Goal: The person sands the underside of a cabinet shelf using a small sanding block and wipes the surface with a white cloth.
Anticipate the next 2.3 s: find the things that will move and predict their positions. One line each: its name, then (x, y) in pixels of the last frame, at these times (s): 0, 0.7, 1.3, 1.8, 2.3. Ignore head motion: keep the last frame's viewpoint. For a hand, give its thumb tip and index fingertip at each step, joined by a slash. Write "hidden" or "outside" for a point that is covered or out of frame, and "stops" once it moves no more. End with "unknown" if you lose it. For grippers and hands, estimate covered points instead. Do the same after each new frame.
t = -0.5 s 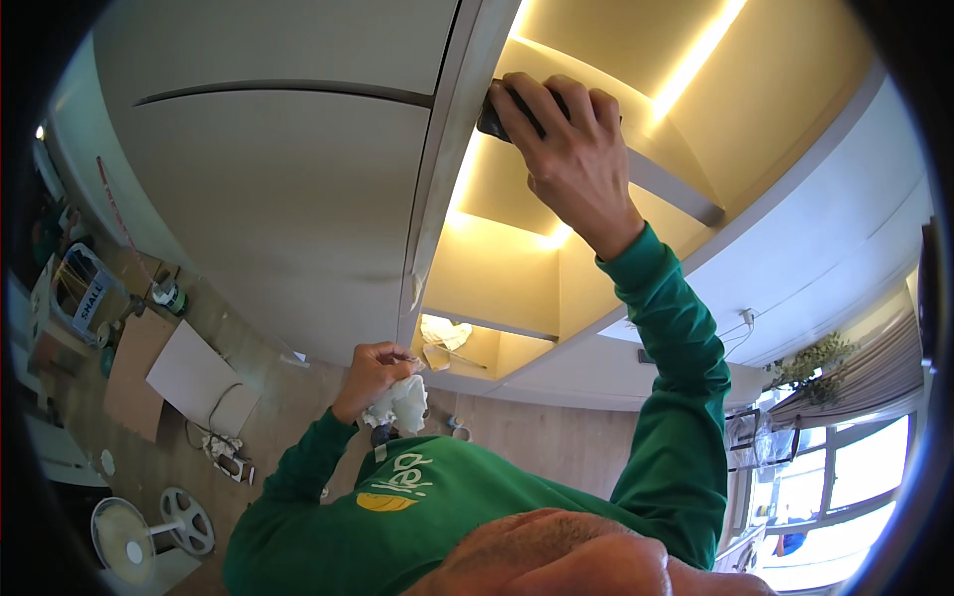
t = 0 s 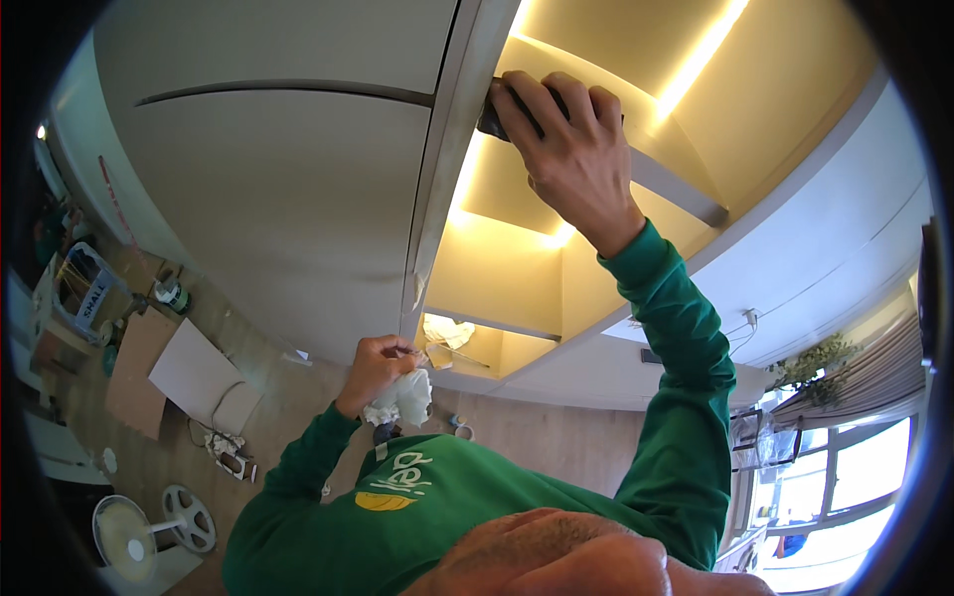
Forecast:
black sanding block: (516, 110) (479, 146) (578, 281) (562, 308) (584, 310)
crumpled white cloth: (401, 398) (489, 291) (425, 253) (378, 182) (383, 199)
left hand: (416, 361)/(417, 355) (481, 207)/(518, 185) (457, 193)/(470, 114) (429, 136)/(451, 73) (436, 141)/(470, 65)
right hand: (535, 131)/(513, 93) (487, 148)/(485, 95) (573, 289)/(555, 264) (560, 312)/(544, 297) (582, 310)/(565, 299)

